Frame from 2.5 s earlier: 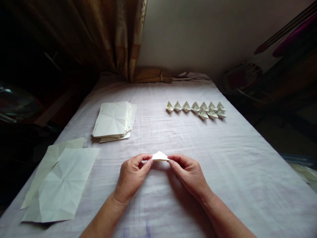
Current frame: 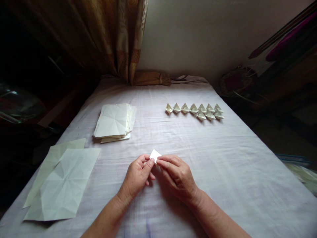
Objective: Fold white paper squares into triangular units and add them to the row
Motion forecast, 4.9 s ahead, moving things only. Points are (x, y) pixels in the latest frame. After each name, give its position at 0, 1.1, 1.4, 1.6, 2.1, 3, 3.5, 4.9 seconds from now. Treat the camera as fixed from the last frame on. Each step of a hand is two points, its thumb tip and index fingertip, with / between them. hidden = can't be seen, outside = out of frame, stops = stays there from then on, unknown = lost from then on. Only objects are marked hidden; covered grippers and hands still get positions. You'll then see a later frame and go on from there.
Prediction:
small folded white paper: (155, 156) (162, 164) (162, 164) (162, 164) (160, 161) (159, 166) (161, 165) (162, 165)
left hand: (156, 159)/(155, 162) (160, 169)/(161, 168) (160, 170)/(161, 168) (161, 170)/(162, 169) (162, 167)/(161, 167) (158, 162)/(158, 159) (163, 165)/(162, 166) (166, 169)/(163, 172)
right hand: (164, 166)/(155, 163) (169, 159)/(164, 159) (169, 159)/(164, 161) (169, 159)/(166, 163) (168, 159)/(164, 161) (167, 161)/(164, 166) (167, 160)/(167, 168) (167, 159)/(169, 167)

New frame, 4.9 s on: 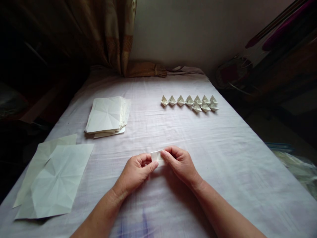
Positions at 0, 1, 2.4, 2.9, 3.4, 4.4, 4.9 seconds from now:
small folded white paper: (157, 158) (157, 156) (152, 155) (150, 154) (158, 151) (159, 152) (163, 153)
left hand: (161, 162)/(158, 164) (154, 156)/(156, 162) (157, 158)/(154, 161) (156, 158)/(153, 160) (155, 162)/(162, 152) (155, 165)/(161, 151) (159, 157)/(164, 149)
right hand: (162, 152)/(164, 160) (162, 155)/(165, 164) (158, 157)/(159, 163) (155, 162)/(162, 173) (163, 156)/(166, 165) (166, 164)/(161, 158) (165, 164)/(163, 161)

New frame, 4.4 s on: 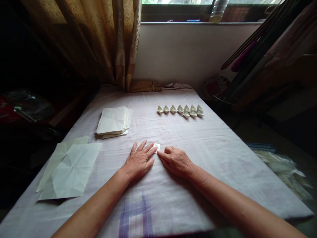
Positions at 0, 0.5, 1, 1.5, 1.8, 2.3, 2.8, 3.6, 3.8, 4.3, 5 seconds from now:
left hand: (153, 159)/(157, 148) (156, 152)/(160, 146) (148, 152)/(151, 144) (147, 158)/(151, 150) (153, 155)/(153, 150) (151, 152)/(154, 150) (152, 152)/(154, 151) (147, 147)/(148, 149) (148, 146)/(147, 149) (148, 146)/(147, 148) (149, 145)/(152, 144)
right hand: (161, 157)/(158, 153) (161, 158)/(160, 156) (161, 157)/(160, 156) (161, 157)/(158, 155) (160, 157)/(157, 154) (162, 154)/(156, 148) (157, 152)/(155, 152) (158, 145)/(159, 150) (157, 145)/(161, 150) (157, 144)/(161, 149) (158, 145)/(159, 147)

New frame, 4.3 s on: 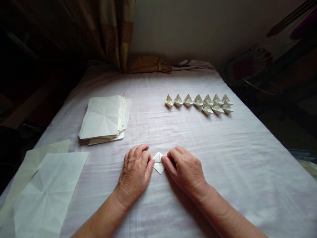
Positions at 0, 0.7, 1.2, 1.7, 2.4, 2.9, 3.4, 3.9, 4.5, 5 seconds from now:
small folded white paper: (158, 163) (160, 163) (158, 163) (160, 163) (161, 163) (165, 159) (160, 165) (162, 171) (163, 168) (163, 167)
left hand: (152, 159)/(151, 162) (154, 158)/(158, 155) (153, 158)/(158, 155) (151, 160)/(160, 154) (160, 156)/(161, 158) (164, 159)/(162, 157) (155, 167)/(158, 165) (156, 175)/(156, 175) (158, 169)/(154, 173) (157, 167)/(154, 169)
right hand: (164, 156)/(170, 163) (167, 157)/(168, 159) (165, 156)/(169, 160) (167, 158)/(168, 160) (177, 156)/(174, 158) (171, 164)/(171, 155) (166, 167)/(164, 168) (170, 179)/(167, 178) (171, 169)/(174, 175) (171, 169)/(171, 173)

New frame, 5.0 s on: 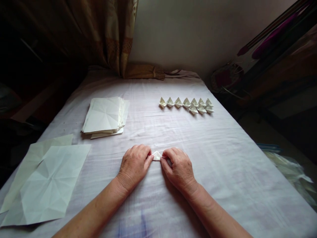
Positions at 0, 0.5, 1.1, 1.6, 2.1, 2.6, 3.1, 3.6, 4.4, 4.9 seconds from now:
small folded white paper: (157, 156) (156, 156) (158, 157) (157, 158) (156, 157) (157, 153) (151, 136) (150, 136) (150, 137) (154, 137)
left hand: (152, 156)/(149, 158) (152, 155)/(149, 158) (154, 156)/(157, 155) (152, 155)/(157, 154) (151, 158)/(156, 153) (154, 154)/(154, 153) (151, 134)/(149, 137) (149, 136)/(148, 139) (151, 138)/(150, 141) (151, 138)/(152, 140)
right hand: (163, 157)/(164, 160) (159, 157)/(163, 161) (164, 157)/(165, 159) (163, 158)/(165, 161) (161, 161)/(162, 159) (162, 152)/(162, 154) (154, 133)/(155, 136) (151, 135)/(153, 137) (153, 135)/(152, 139) (159, 132)/(157, 137)

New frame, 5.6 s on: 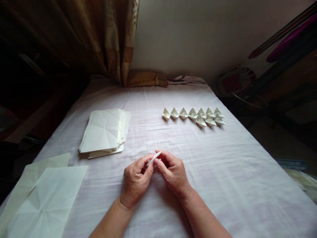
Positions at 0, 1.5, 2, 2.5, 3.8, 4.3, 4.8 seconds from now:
small folded white paper: (155, 158) (153, 159) (153, 161) (154, 162) stops
left hand: (153, 163)/(155, 156) (148, 162)/(154, 155) (146, 163)/(154, 155) (151, 162)/(154, 161) (147, 165)/(151, 161) (149, 167)/(151, 162) (149, 168)/(150, 162)
right hand: (157, 159)/(154, 154) (159, 160)/(155, 161) (159, 160)/(155, 161) (159, 162)/(154, 164) (154, 165)/(151, 161) (155, 165)/(151, 163) (157, 162)/(153, 160)

